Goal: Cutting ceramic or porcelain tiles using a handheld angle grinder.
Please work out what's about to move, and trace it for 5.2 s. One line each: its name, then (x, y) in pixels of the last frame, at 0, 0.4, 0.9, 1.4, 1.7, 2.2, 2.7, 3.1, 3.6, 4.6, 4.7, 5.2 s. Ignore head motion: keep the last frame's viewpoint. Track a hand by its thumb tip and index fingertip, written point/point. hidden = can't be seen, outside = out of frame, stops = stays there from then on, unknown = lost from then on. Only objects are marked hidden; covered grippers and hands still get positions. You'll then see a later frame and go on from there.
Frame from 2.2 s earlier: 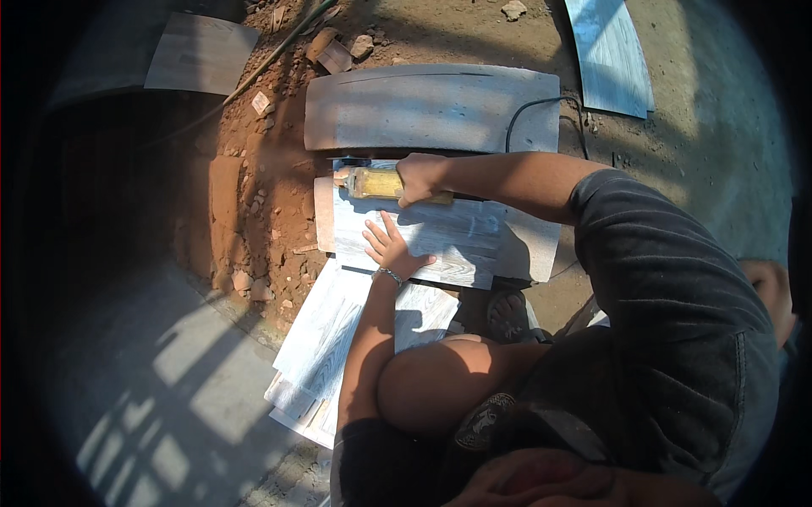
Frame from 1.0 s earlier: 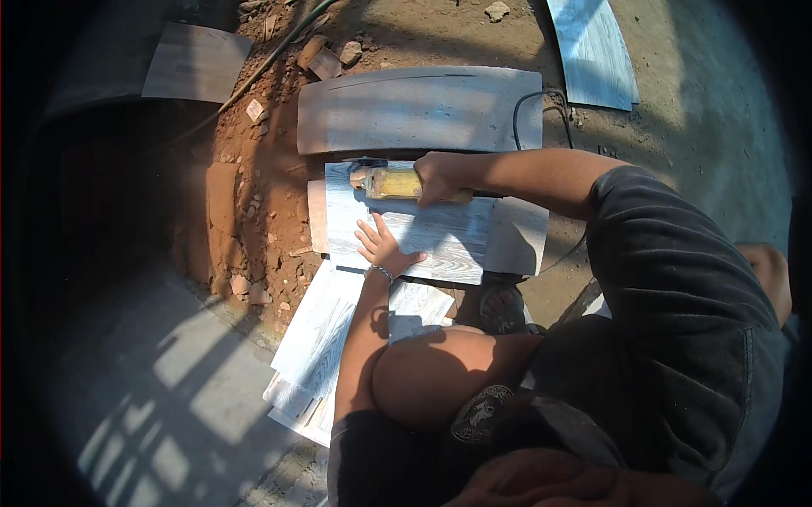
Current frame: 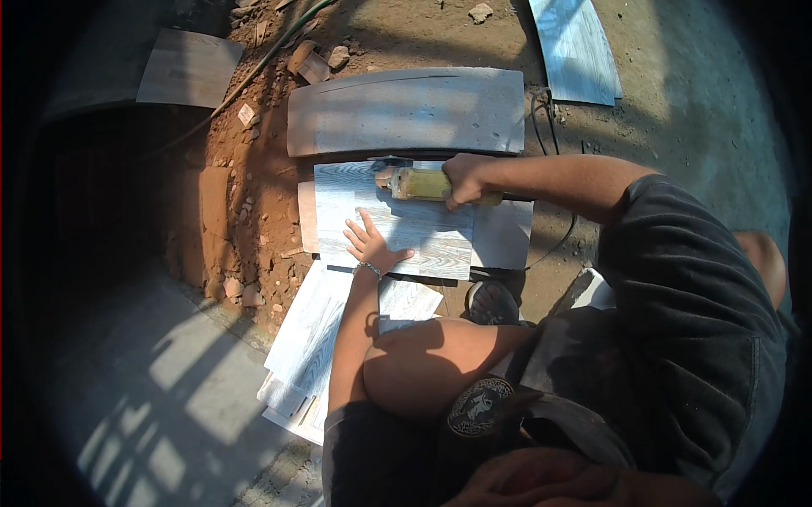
yellow angle grinder: (422, 185) (446, 185) (476, 186) (490, 188) (462, 186) (379, 184) (379, 183) (390, 184) (374, 184) (456, 178) (451, 163) outside
right hand: (453, 208)/(454, 183) (475, 208)/(474, 186) (506, 210)/(504, 190) (519, 212)/(518, 193) (492, 211)/(489, 191) (408, 207)/(419, 188) (408, 205)/(417, 190) (420, 205)/(428, 190) (403, 206)/(413, 190) (484, 197)/(482, 173) (480, 184)/(477, 161) (495, 13)/(500, 26)

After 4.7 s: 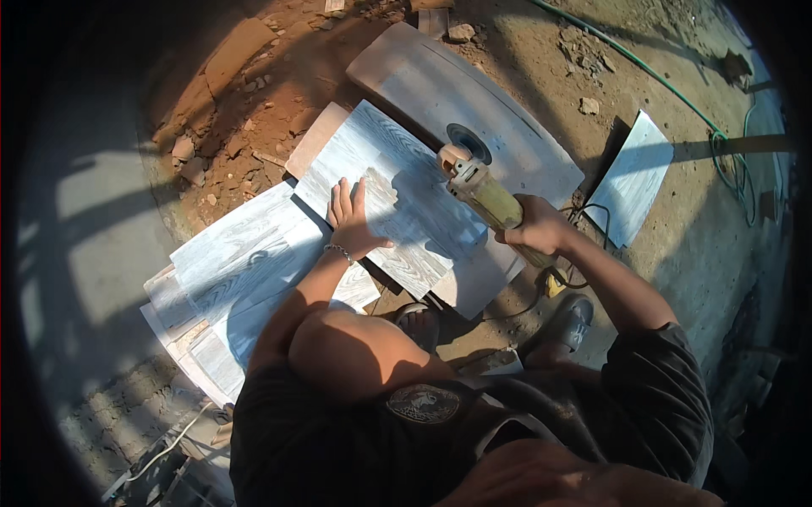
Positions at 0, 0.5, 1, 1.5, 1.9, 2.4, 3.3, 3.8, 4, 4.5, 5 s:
yellow angle grinder: (490, 200) (631, 127) (610, 163) (614, 148) (574, 147) (502, 215) (438, 185) (431, 179) (432, 178) (455, 199) (585, 200)
left hand: (388, 244)/(357, 188) (411, 265)/(417, 274) (405, 271)/(408, 267) (337, 276)/(344, 271) (360, 275)/(369, 268) (408, 270)/(407, 279) (408, 276)/(408, 282) (411, 278)/(404, 292) (410, 279)/(411, 288) (411, 278)/(414, 281) (357, 269)/(363, 263)
right hand: (503, 237)/(508, 215) (634, 143)/(621, 148) (612, 188)/(609, 181) (610, 172)/(597, 163) (575, 183)/(565, 172) (511, 247)/(514, 230) (450, 221)/(461, 209) (443, 213)/(455, 200) (444, 217)/(458, 203) (462, 231)/(476, 216) (588, 234)/(584, 225)

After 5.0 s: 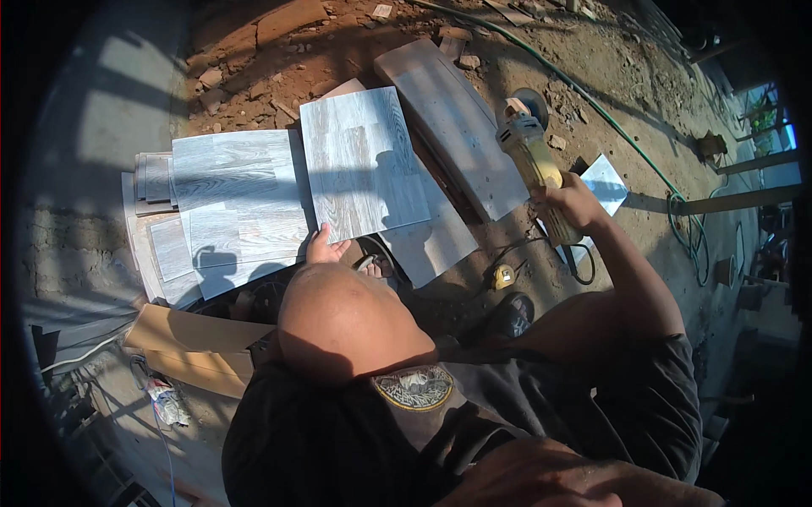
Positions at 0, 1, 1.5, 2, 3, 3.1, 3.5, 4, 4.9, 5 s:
yellow angle grinder: (535, 162) (582, 116) (577, 121) (488, 105) (476, 127) (475, 128) (479, 142) stops
grey wood-grain tile: (363, 162) (344, 115) (366, 164) (373, 168) (369, 175) (369, 174) (369, 178) (364, 183) stops
left hand: (325, 221)/(330, 223) (266, 147)/(279, 146) (332, 235)/(339, 238) (424, 188)/(407, 172) (347, 219)/(347, 231) (348, 218)/(349, 230) (332, 219)/(344, 226) (297, 205)/(310, 205) (331, 234)/(341, 232) (336, 236)/(344, 233)
right hand: (537, 193)/(534, 194) (577, 126)/(569, 136) (573, 131)/(565, 144) (485, 99)/(470, 114) (475, 154)/(496, 140) (476, 157)/(497, 142) (500, 179)/(511, 155) (545, 265)/(549, 260) (516, 301)/(522, 274) (508, 299)/(511, 266)

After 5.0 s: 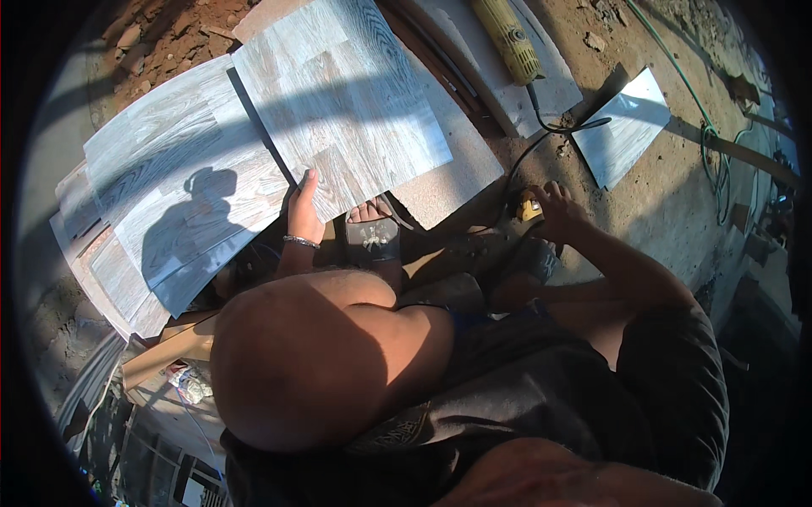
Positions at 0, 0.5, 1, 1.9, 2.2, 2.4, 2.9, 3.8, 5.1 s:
grey wood-grain tile: (340, 104) (332, 113) (337, 129) (353, 175) (368, 166) (359, 150) (334, 118) (341, 98) (293, 60)
yellow tape measure: (529, 207) (516, 225) (396, 254) (422, 166) (485, 142) (494, 133) (494, 127) (538, 196) (539, 207)
left hand: (311, 174)/(323, 165) (359, 214)/(362, 205) (383, 247)/(388, 219) (321, 209)/(318, 203) (318, 199)/(309, 195) (315, 201)/(310, 196) (313, 201)/(316, 198) (321, 199)/(328, 194) (162, 178)/(193, 157)
right hand: (536, 232)/(540, 191) (512, 242)/(518, 214) (372, 215)/(380, 224) (429, 159)/(427, 143) (504, 128)/(492, 111) (505, 136)/(493, 116) (503, 135)/(499, 111) (541, 204)/(535, 174) (349, 34)/(342, 128)

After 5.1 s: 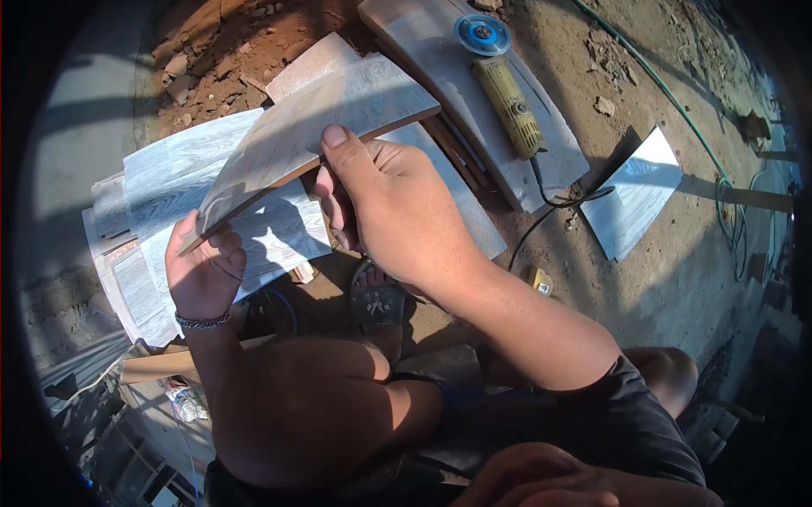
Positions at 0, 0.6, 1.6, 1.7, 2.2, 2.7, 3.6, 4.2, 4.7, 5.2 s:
yellow angle grinder: (506, 101) (506, 101) (519, 87) (520, 87) (453, 98) (409, 92) (392, 107) (388, 104) (390, 108) (383, 97)
grey wood-grain tile: (311, 129) (373, 159) (368, 154) (368, 154) (368, 154) (368, 154) (370, 167) stops
left hand: (188, 215)/(215, 205) (366, 265)/(377, 257) (462, 183)/(458, 167) (468, 180)/(464, 163) (463, 205)/(443, 185) (438, 190)/(421, 179) (363, 202)/(374, 138) (362, 204)/(371, 147) (360, 203)/(376, 139) (360, 202)/(366, 160)
right hand: (331, 126)/(326, 207) (449, 212)/(444, 245) (503, 108)/(527, 110) (501, 100)/(522, 110) (435, 124)/(445, 120) (392, 120)/(404, 119) (396, 145)/(416, 130) (389, 141)/(408, 126) (393, 143)/(412, 128) (387, 134)/(405, 121)

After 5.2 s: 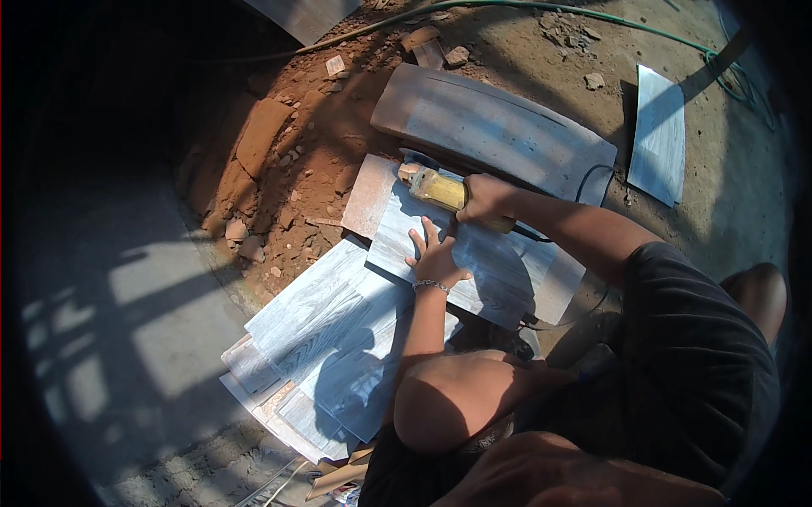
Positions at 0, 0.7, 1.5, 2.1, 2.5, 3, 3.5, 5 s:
yellow angle grinder: (441, 190) (413, 178) (411, 180) (414, 181) (418, 183) (420, 183) (429, 187) (465, 203)
left hand: (468, 278)/(454, 244) (467, 278)/(455, 219) (465, 278)/(453, 219) (464, 277)/(450, 242) unknown
right hand: (462, 219)/(467, 199) (431, 205)/(439, 188) (427, 207)/(437, 192) (431, 207)/(441, 191) (436, 209)/(445, 194) (437, 211)/(447, 195) (447, 216)/(459, 200) (486, 234)/(494, 219)

